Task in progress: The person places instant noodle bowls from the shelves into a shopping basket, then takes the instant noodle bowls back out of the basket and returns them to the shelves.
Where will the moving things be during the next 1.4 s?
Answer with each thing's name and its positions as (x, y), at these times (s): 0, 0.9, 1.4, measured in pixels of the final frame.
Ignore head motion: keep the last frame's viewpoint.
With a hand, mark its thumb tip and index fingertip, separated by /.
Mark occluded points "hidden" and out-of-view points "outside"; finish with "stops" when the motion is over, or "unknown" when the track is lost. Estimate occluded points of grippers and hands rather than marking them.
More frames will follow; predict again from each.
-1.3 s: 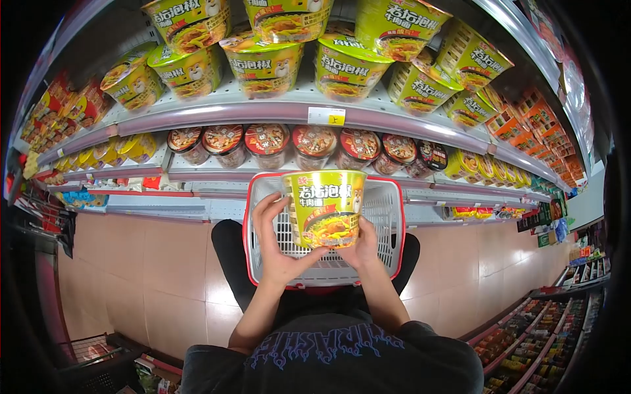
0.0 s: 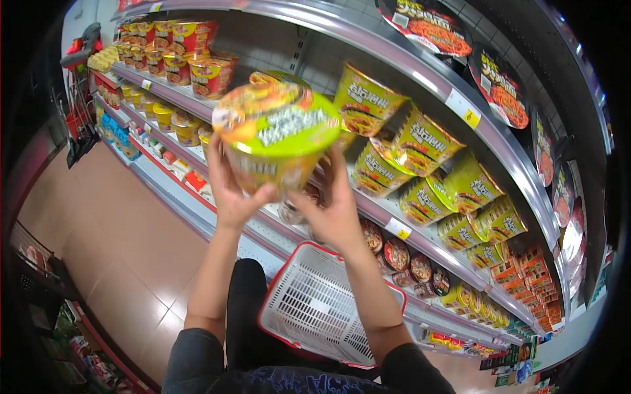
green instant noodle bowl: (276, 135) (305, 72) (292, 66)
left hand: (273, 186)/(221, 127) (300, 86)/(269, 48) (283, 277)/(270, 256)
right hand: (288, 195)/(327, 138) (289, 183)/(302, 132) (383, 330)/(397, 320)

